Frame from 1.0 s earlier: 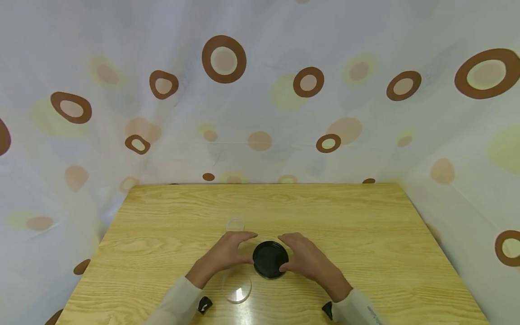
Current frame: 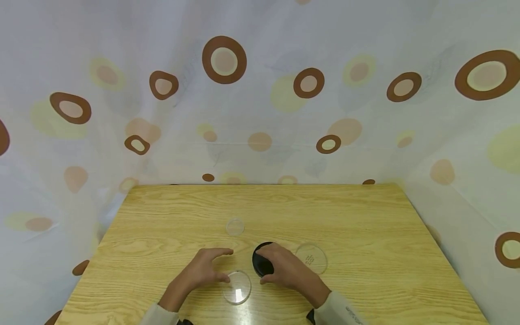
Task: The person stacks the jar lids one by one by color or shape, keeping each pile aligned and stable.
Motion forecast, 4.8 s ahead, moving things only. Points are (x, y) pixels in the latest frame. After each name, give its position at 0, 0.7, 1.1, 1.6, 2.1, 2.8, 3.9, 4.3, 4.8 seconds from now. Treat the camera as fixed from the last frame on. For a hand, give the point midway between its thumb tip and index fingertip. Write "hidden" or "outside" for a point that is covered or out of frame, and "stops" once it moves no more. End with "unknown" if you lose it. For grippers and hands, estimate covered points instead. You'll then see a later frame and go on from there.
large clear round lid: (236, 287) (236, 287) (236, 287) (237, 287) (237, 287) (241, 284) (261, 270) (268, 265) (279, 258)
left hand: (240, 261) (235, 270) (233, 274) (235, 276) (236, 278) (240, 275) (259, 263) (268, 259) (279, 250)
right hand: (265, 262) (256, 272) (254, 278) (252, 280) (251, 280) (255, 277) (272, 268) (277, 263) (292, 253)

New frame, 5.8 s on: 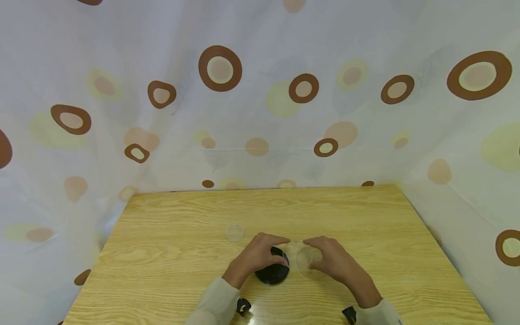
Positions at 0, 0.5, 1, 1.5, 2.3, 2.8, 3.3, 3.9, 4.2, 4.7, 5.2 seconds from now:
large clear round lid: (297, 256) (305, 256) (311, 259) stops
left hand: (294, 249) (300, 248) (307, 250) (309, 254) (308, 258) (307, 254) (299, 251) (286, 244) (278, 242) (266, 237) (257, 234)
right hand: (310, 249) (315, 250) (322, 253) (325, 258) (324, 260) (324, 256) (318, 250) (304, 240) (297, 237) (284, 236) (272, 232)

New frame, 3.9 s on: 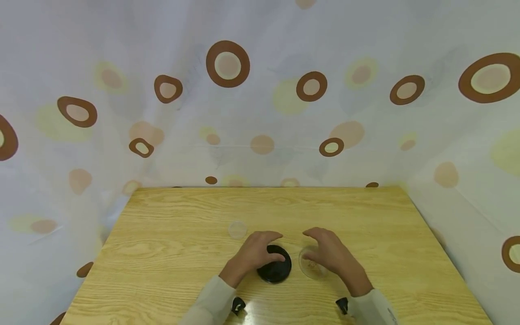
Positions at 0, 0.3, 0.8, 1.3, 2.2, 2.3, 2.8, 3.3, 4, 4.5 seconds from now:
left hand: (289, 244) (281, 241) (269, 235) (260, 232) unknown
right hand: (307, 240) (300, 237) (287, 235) (275, 230) (260, 226) (258, 226) (251, 225) (249, 226) stops

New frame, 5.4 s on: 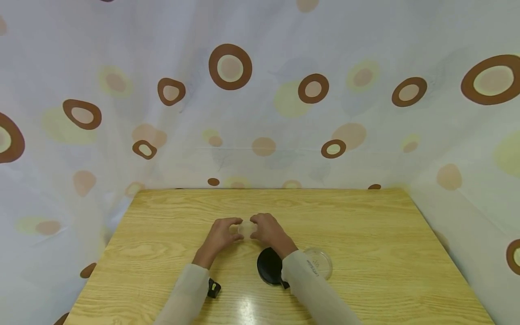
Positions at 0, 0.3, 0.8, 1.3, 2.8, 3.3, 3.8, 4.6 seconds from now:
small translucent round lid: (247, 229) (252, 227) (259, 227) (265, 228) (292, 238) (301, 243) (308, 247) (316, 257)
left hand: (250, 226) (254, 225) (261, 224) (268, 225) (294, 235) (301, 239) (307, 243) (314, 255)
right hand: (256, 228) (260, 225) (267, 224) (274, 225) (301, 236) (309, 239) (316, 244) (322, 254)

